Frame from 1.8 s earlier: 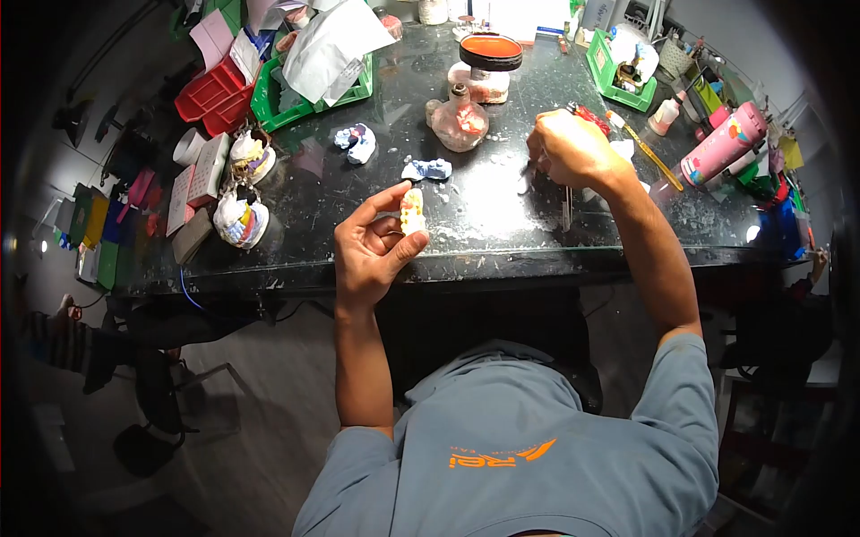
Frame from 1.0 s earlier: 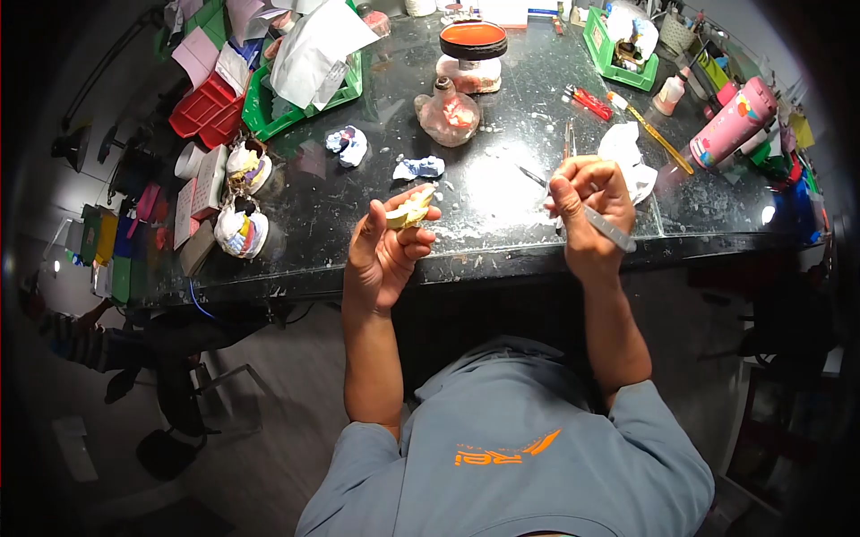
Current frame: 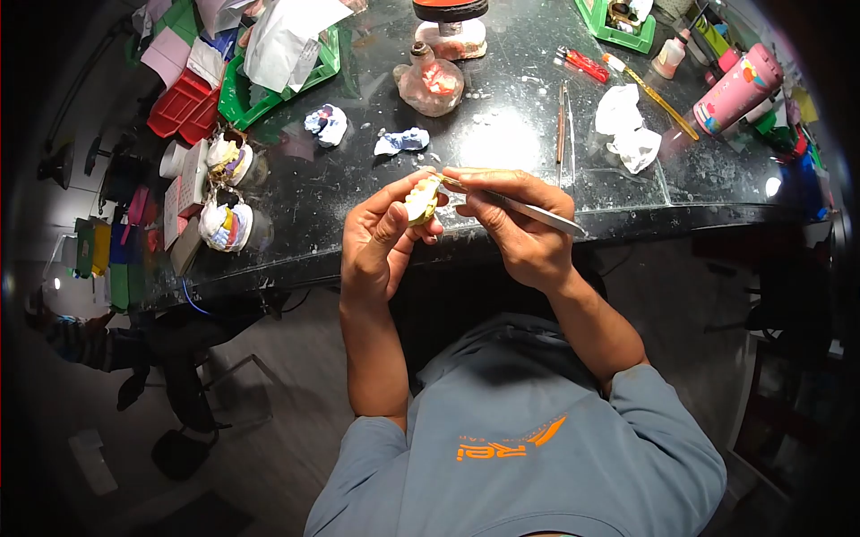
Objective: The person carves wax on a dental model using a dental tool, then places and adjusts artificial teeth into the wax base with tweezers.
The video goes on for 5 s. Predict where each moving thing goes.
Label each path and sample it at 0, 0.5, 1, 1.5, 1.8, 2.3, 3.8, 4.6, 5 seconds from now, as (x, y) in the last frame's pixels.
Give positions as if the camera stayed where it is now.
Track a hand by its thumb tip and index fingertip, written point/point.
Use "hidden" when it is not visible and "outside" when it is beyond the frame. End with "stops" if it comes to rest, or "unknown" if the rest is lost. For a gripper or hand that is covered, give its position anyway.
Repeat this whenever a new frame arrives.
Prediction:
small yellow dental model: (422, 200) (421, 202) (433, 205) (440, 210) (439, 214) (438, 214) (435, 218) (433, 225) (431, 227)
flat-handled metal carving knife: (517, 207) (512, 207) (519, 211) (522, 241) (524, 244) (521, 247) (515, 253) (527, 253) (527, 252)
left hand: (391, 206)/(426, 171) (389, 212)/(425, 172) (416, 224)/(435, 175) (436, 236)/(439, 179) (437, 244)/(438, 182) (432, 234)/(440, 184) (436, 242)/(442, 186) (455, 261)/(440, 186) (455, 261)/(440, 188)
right hand: (474, 201)/(460, 179) (463, 206)/(457, 187) (472, 203)/(471, 184) (467, 225)/(474, 215) (473, 227)/(480, 221) (468, 231)/(473, 222) (466, 237)/(472, 233) (479, 239)/(484, 238) (482, 236)/(485, 238)

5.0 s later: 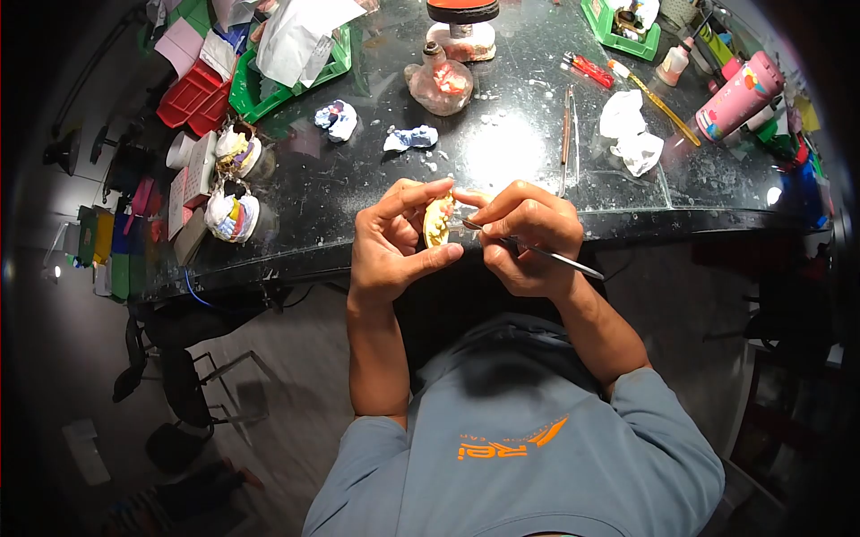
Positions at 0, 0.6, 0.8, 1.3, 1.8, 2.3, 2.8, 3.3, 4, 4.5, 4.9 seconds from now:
flat-handled metal carving knife: (532, 247) (537, 227) (536, 224) (527, 233) (523, 242) (521, 243) (521, 242) (520, 244) (526, 232) (529, 209) (542, 230)
left hand: (461, 254)/(449, 182) (448, 245)/(448, 182) (470, 235)/(438, 173) (474, 218)/(425, 187) (471, 221)/(421, 196) (471, 224)/(421, 197) (471, 223)/(421, 197) (470, 222)/(421, 197) (468, 220)/(434, 176) (448, 223)/(446, 178) (449, 224)/(452, 198)
right hand: (488, 231)/(491, 232) (494, 220)/(492, 215) (493, 214)/(495, 207) (481, 223)/(485, 217) (469, 231)/(482, 225) (467, 236)/(481, 227) (468, 236)/(482, 227) (468, 237)/(482, 228) (483, 221)/(488, 213) (480, 204)/(483, 195) (496, 223)/(499, 219)

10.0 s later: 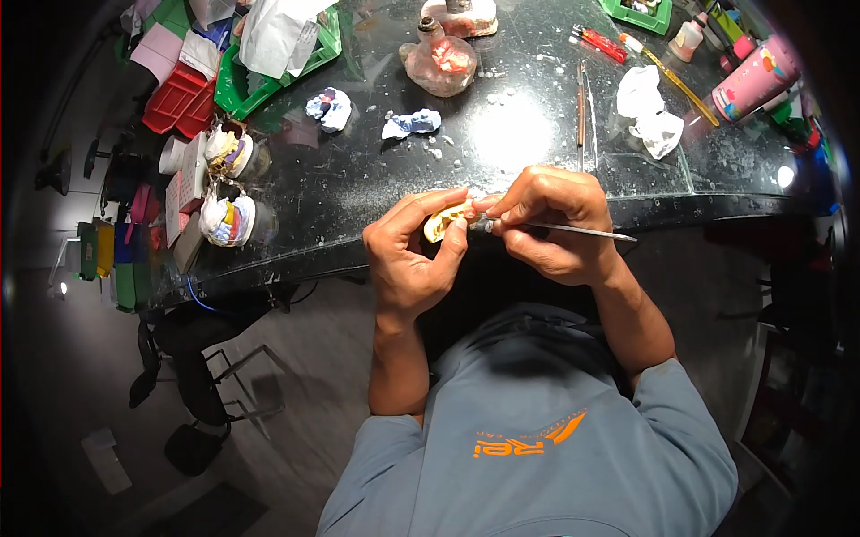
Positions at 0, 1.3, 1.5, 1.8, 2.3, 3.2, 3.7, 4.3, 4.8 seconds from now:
flat-handled metal carving knife: (554, 226) (559, 212) (553, 222) (545, 241) (559, 230) stops
right hand: (508, 228)/(517, 223) (503, 204)/(510, 195) (499, 210)/(508, 199) (499, 222)/(512, 212) (510, 221)/(520, 216) stops

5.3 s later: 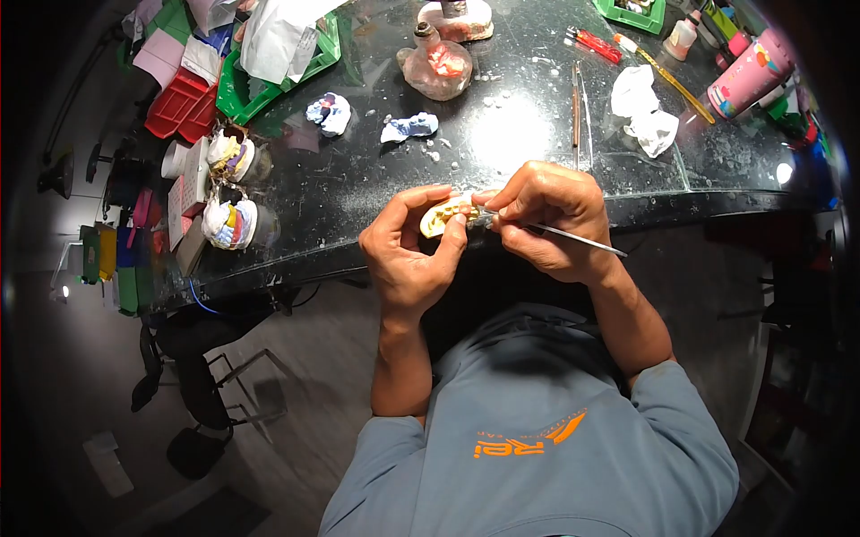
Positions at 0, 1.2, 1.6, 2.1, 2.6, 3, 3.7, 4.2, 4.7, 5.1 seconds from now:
right hand: (502, 225)/(511, 219) (502, 224)/(515, 221) (500, 225)/(516, 224) (496, 217)/(508, 213) (496, 213)/(505, 207) (502, 207)/(512, 206) (499, 213)/(513, 217) stops

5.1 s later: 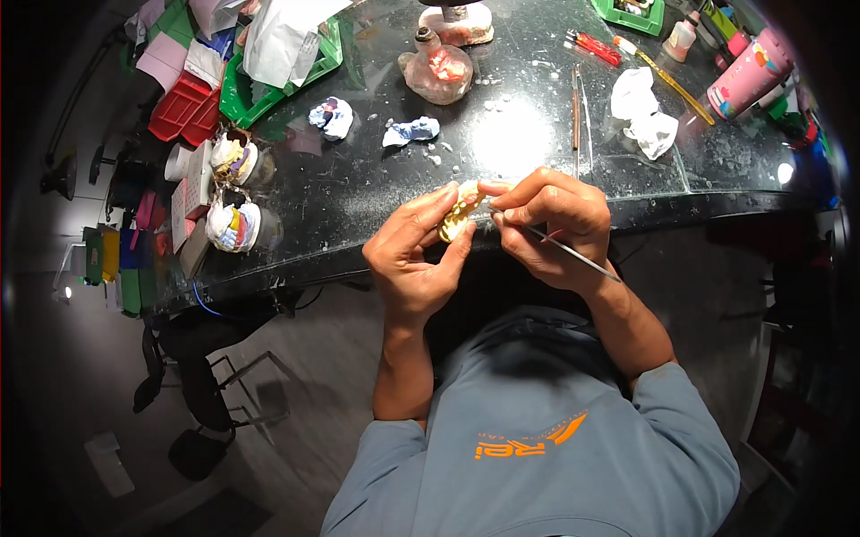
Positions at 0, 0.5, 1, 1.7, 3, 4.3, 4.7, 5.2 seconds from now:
small yellow dental model: (459, 211) (459, 209) (461, 207) (464, 207) (461, 205) (453, 199) (448, 197) (445, 196)

